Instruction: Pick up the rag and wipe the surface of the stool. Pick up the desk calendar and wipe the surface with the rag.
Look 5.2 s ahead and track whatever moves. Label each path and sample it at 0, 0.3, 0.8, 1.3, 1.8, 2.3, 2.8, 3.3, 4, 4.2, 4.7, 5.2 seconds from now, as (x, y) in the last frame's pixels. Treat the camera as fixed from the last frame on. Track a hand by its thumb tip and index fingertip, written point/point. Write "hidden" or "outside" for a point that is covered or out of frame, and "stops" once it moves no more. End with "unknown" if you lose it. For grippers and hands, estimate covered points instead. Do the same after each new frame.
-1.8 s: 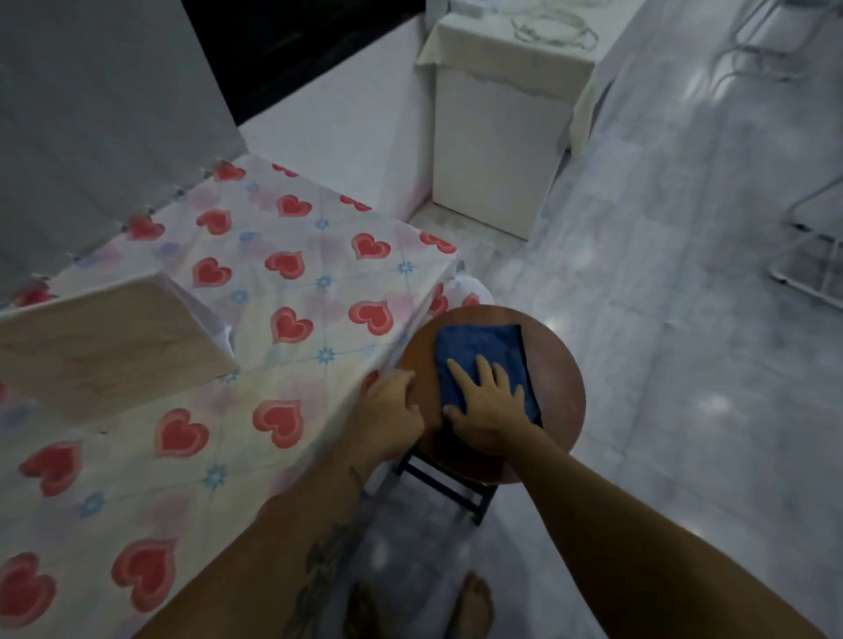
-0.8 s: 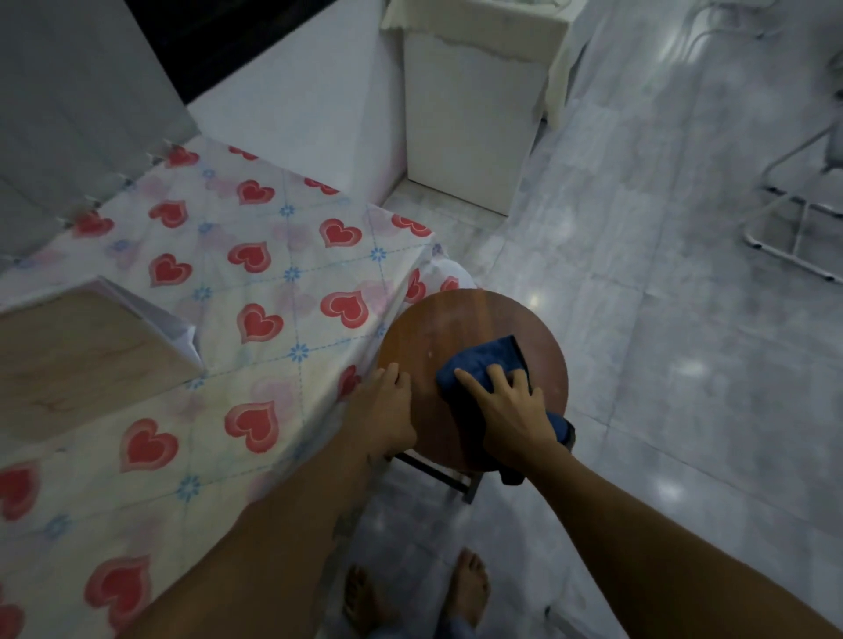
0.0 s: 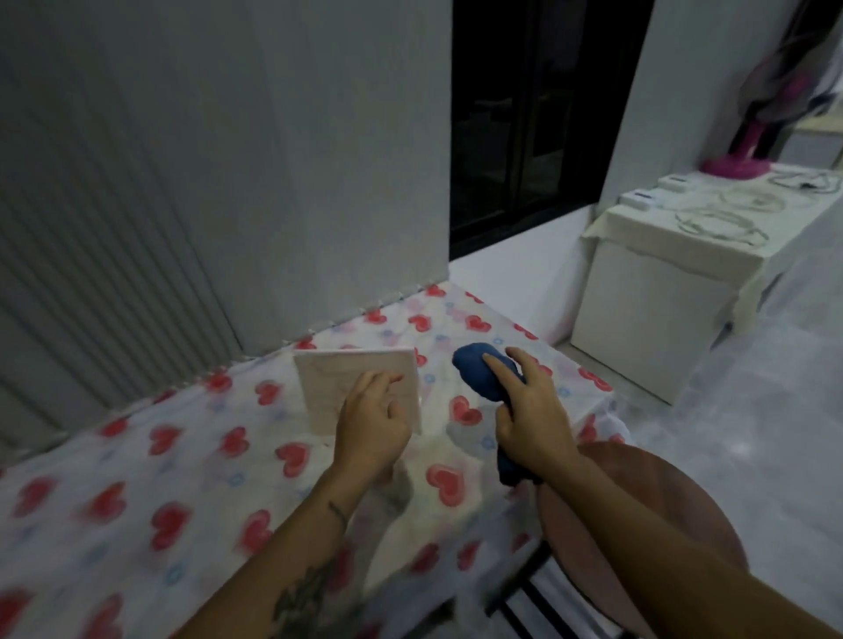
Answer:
blue rag: (501, 402) (425, 379) (388, 384) (366, 378) (342, 387) (332, 380) (318, 369) (313, 366) (323, 369) (319, 360) (304, 362) (350, 364)
cream desk calendar: (358, 391) (371, 391) (382, 399) (363, 419) (381, 449) (373, 417) (376, 408) (384, 402) (367, 398) (373, 397) (377, 390) (368, 381)
left hand: (391, 400)/(399, 377) (309, 378)/(316, 356) (304, 357)/(308, 359) (294, 347)/(302, 343) (294, 366)/(299, 351) (272, 341)/(283, 324) (270, 332)/(285, 314) (270, 328)/(280, 306) (257, 321)/(266, 305) (263, 322)/(274, 304) (271, 328)/(260, 301) (253, 330)/(257, 310)
right hand: (507, 406)/(493, 357) (439, 377)/(433, 331) (403, 387)/(398, 343) (375, 392)/(369, 350) (341, 406)/(336, 378) (326, 395)/(324, 367) (320, 366)/(316, 337) (317, 359)/(309, 318) (323, 375)/(313, 338) (316, 371)/(306, 318) (305, 364)/(301, 323) (343, 370)/(345, 335)

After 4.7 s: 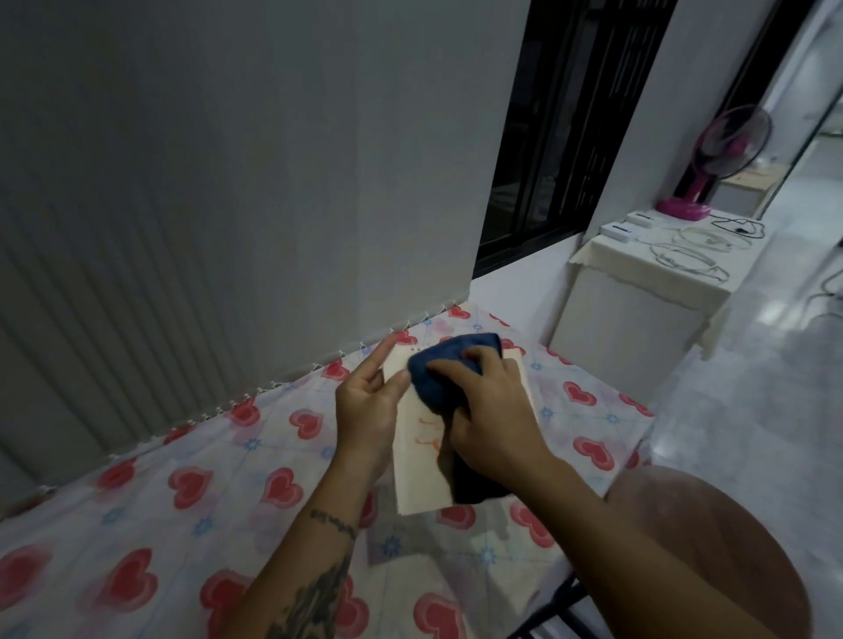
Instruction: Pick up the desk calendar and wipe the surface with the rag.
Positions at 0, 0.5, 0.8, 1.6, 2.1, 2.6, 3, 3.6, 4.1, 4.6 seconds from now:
blue rag: (466, 406) (512, 408) (489, 428) (508, 396) (505, 397) (478, 433) (493, 418) (555, 417) (561, 431) (550, 439)
cream desk calendar: (461, 424) (448, 413) (454, 406) (478, 417) (485, 410) (480, 403) (492, 388) stops
left hand: (403, 364)/(397, 334) (372, 364)/(387, 343) (378, 359)/(390, 337) (417, 364)/(433, 337) (418, 362)/(436, 337) (410, 355)/(429, 335) (411, 351)/(429, 328) (415, 359)/(424, 336) (420, 353)/(433, 327) (420, 350)/(435, 324)
right hand: (442, 405)/(437, 358) (484, 412)/(479, 372) (463, 447)/(449, 405) (493, 373)/(497, 331) (479, 384)/(471, 347) (460, 437)/(439, 394) (453, 412)/(451, 369) (537, 405)/(534, 373) (540, 419)/(530, 386) (522, 441)/(512, 401)

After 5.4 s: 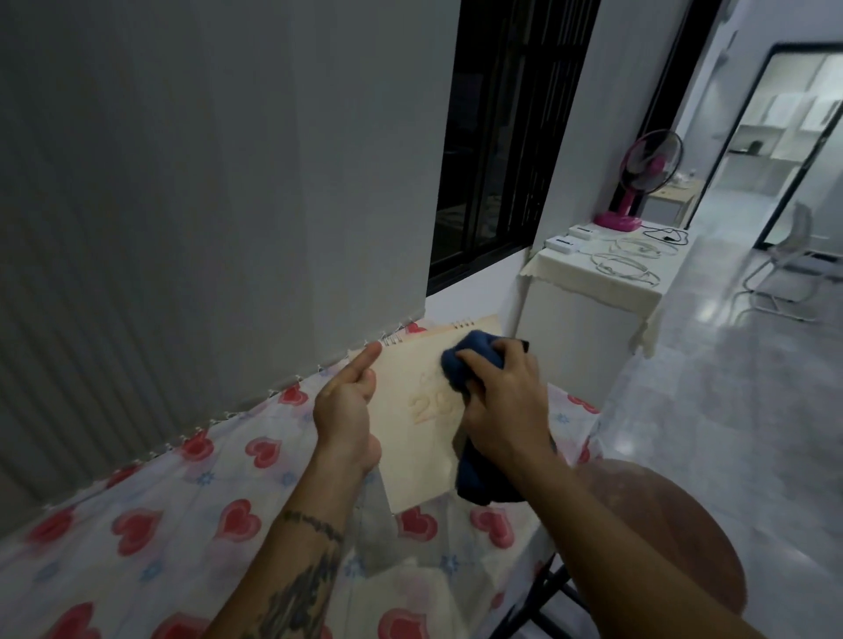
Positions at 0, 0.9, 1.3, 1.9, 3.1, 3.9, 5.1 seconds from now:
blue rag: (487, 411) (469, 415) (439, 413) (431, 437) (527, 481) (527, 430) (468, 420)
cream desk calendar: (443, 408) (452, 408) (440, 388) (427, 371) (432, 418) (443, 385) (449, 377)
left hand: (363, 366)/(380, 343) (388, 349)/(405, 326) (360, 334)/(368, 298) (339, 327)/(348, 305) (352, 381)/(370, 357) (372, 335)/(387, 310) (370, 349)/(379, 320)
right hand: (466, 381)/(462, 352) (442, 389)/(437, 358) (408, 380)/(401, 354) (399, 405)/(385, 387) (501, 456)/(484, 435) (509, 396)/(502, 374) (439, 386)/(435, 364)

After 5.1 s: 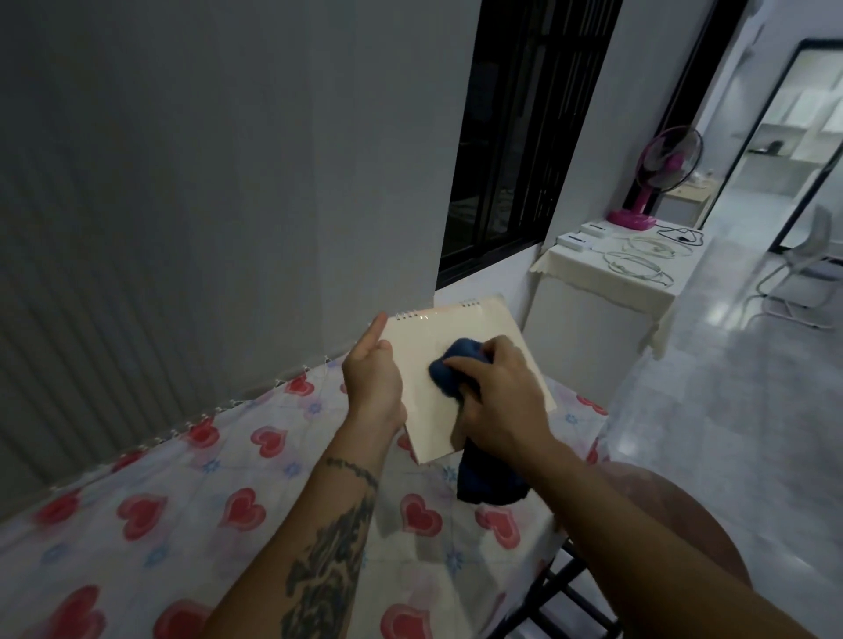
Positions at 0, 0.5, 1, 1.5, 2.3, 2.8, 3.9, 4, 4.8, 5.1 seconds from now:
blue rag: (479, 419) (462, 449) (438, 393) (431, 421) (484, 440) (497, 457) (461, 440) (472, 426) (447, 437) (447, 414)
cream desk calendar: (461, 374) (446, 365) (445, 381) (435, 378) (430, 391) (416, 374) (445, 434) (444, 432) (438, 403) (439, 411)
left hand: (381, 343)/(391, 313) (362, 332)/(370, 303) (364, 339)/(375, 307) (355, 346)/(360, 316) (349, 356)/(359, 329) (332, 351)/(340, 325) (388, 373)/(412, 346) (387, 371)/(412, 347) (363, 349)/(385, 326) (379, 351)/(399, 328)
right hand: (451, 383)/(447, 360) (439, 430)/(420, 405) (408, 358)/(403, 336) (403, 394)/(393, 373) (463, 401)/(460, 381) (484, 425)/(478, 398) (439, 402)/(434, 375) (458, 376)/(454, 354) (413, 413)/(401, 387) (419, 373)/(414, 343)

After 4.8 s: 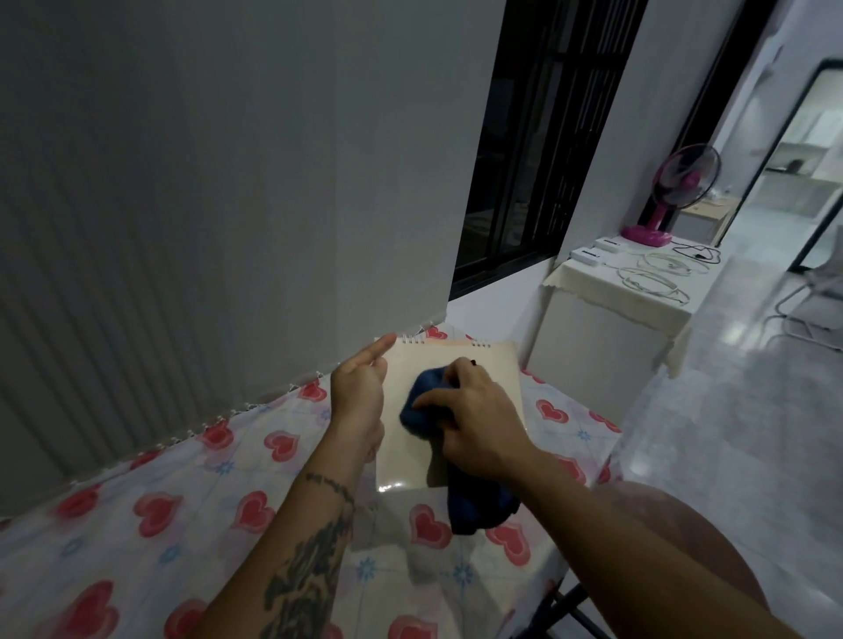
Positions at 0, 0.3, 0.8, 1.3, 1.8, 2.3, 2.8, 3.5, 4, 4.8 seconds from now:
blue rag: (458, 448) (459, 425) (443, 430) (437, 420) (450, 484) (481, 483) (523, 403) (510, 385) (440, 469) (494, 451)
cream desk calendar: (450, 414) (450, 420) (454, 379) (456, 377) (438, 365) (454, 377) (446, 392) (435, 375) (435, 369) (421, 367)
left hand: (377, 357)/(400, 335) (394, 360)/(414, 338) (376, 343)/(391, 319) (379, 341)/(393, 317) (367, 335)/(368, 319) (373, 345)/(383, 322) (370, 358)/(385, 334) (356, 351)/(369, 327) (353, 350)/(361, 331) (339, 351)/(349, 327)
right hand: (425, 422)/(414, 396) (433, 383)/(428, 353) (405, 405)/(394, 372) (414, 387)/(399, 355) (433, 456)/(414, 429) (466, 451)/(454, 423) (506, 364)/(498, 331) (495, 352)/(487, 323) (431, 438)/(417, 405) (487, 418)/(476, 387)

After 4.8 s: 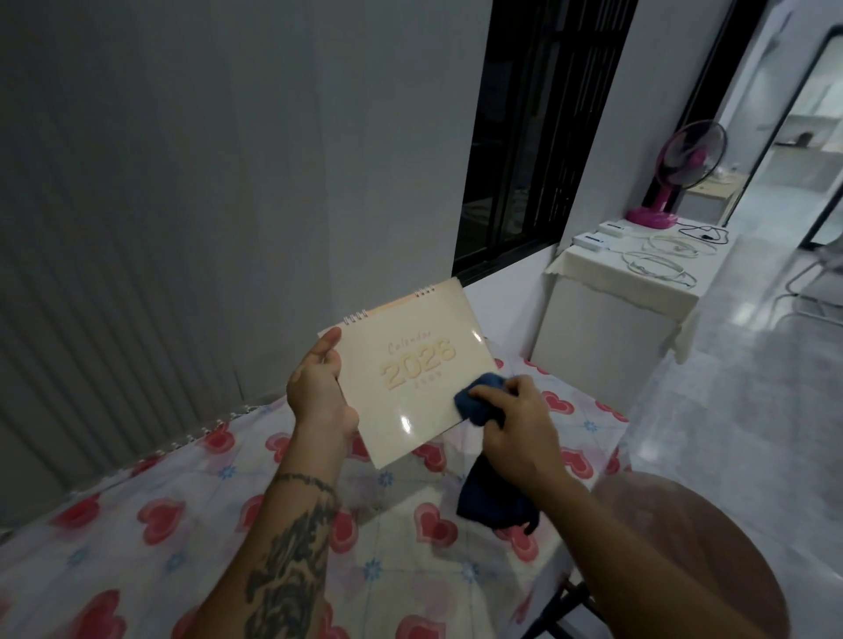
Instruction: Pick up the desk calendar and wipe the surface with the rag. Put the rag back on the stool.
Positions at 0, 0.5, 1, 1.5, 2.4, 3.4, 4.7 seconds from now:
blue rag: (495, 452) (469, 429) (446, 416) (422, 480) (399, 602) (666, 544) (728, 545)
cream desk calendar: (415, 370) (427, 407) (439, 417) (420, 456) (363, 569) stops
left hand: (332, 355)/(340, 330) (362, 354)/(381, 335) (369, 371)/(386, 346) (340, 421)/(357, 399) (328, 512)/(341, 498) (609, 488)/(633, 481) (502, 511)/(516, 503)
right hand: (488, 418)/(475, 387) (463, 388)/(462, 357) (430, 376)/(426, 343) (404, 444)/(393, 409) (387, 555)/(387, 506) (679, 527)/(674, 519) (579, 503)/(556, 474)

